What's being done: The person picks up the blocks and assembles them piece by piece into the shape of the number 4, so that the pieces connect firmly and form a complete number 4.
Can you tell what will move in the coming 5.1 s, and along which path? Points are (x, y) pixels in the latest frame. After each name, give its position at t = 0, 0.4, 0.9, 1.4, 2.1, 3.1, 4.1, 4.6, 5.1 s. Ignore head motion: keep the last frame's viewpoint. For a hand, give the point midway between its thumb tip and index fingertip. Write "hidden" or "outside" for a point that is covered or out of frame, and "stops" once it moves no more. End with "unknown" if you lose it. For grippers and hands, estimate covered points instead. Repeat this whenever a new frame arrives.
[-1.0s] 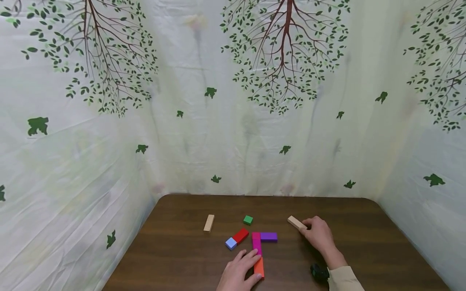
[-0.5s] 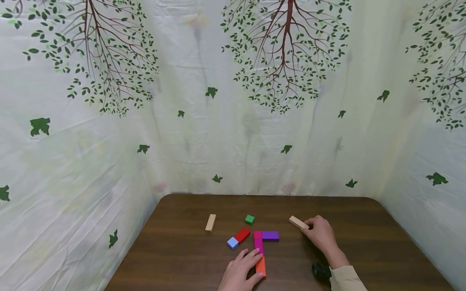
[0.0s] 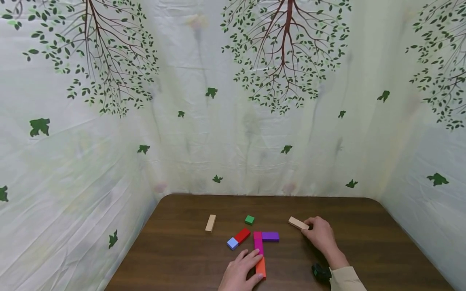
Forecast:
plain wooden block: (299, 223) (298, 223) (298, 222) (296, 222) (295, 221) (293, 217) (284, 210) (276, 207) (269, 210)
right hand: (296, 227) (296, 226) (296, 224) (293, 223) (292, 218) (289, 212) (279, 203) (272, 200) (265, 202)

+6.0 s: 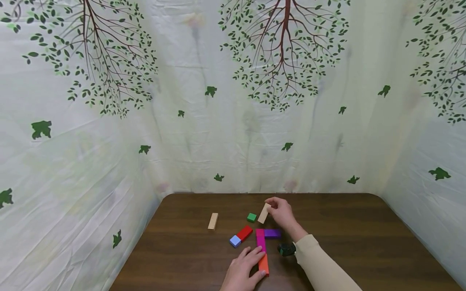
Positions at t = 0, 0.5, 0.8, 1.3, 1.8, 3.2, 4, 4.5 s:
right hand: (260, 205) (257, 208) (256, 209) (254, 212) (253, 213) (251, 215) (252, 216) (254, 210)

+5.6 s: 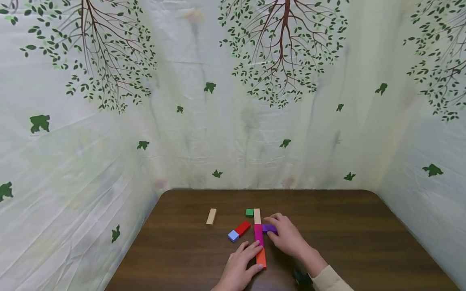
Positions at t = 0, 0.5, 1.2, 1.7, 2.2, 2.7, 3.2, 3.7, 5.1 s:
left hand: (257, 256) (257, 255) (257, 255) (256, 254) (253, 249) (245, 236) (240, 226) (240, 224) (239, 227)
right hand: (258, 226) (259, 233) (258, 237) stops

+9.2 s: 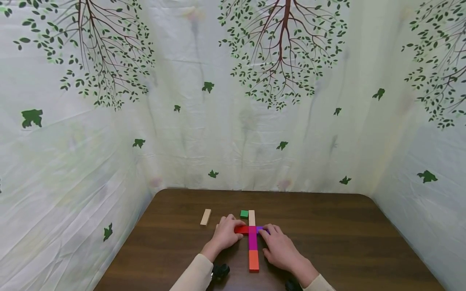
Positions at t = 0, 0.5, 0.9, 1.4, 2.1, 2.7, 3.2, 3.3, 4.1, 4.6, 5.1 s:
light blue cube: hidden hidden (228, 239) (228, 239) (228, 239) (227, 237) (226, 237) (226, 237) (226, 235) (226, 232) (227, 230)
left hand: (238, 230) (237, 228) (233, 224) (231, 228) (225, 234) (224, 237) (223, 238) (223, 238) (223, 235) (222, 231) (224, 229)

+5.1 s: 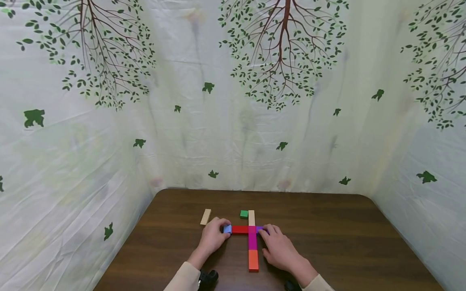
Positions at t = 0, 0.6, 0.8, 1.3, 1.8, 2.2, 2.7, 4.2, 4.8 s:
left hand: (224, 229) (225, 230) (225, 230) (227, 230) (227, 231) (227, 231) (227, 231) (219, 220) (201, 212)

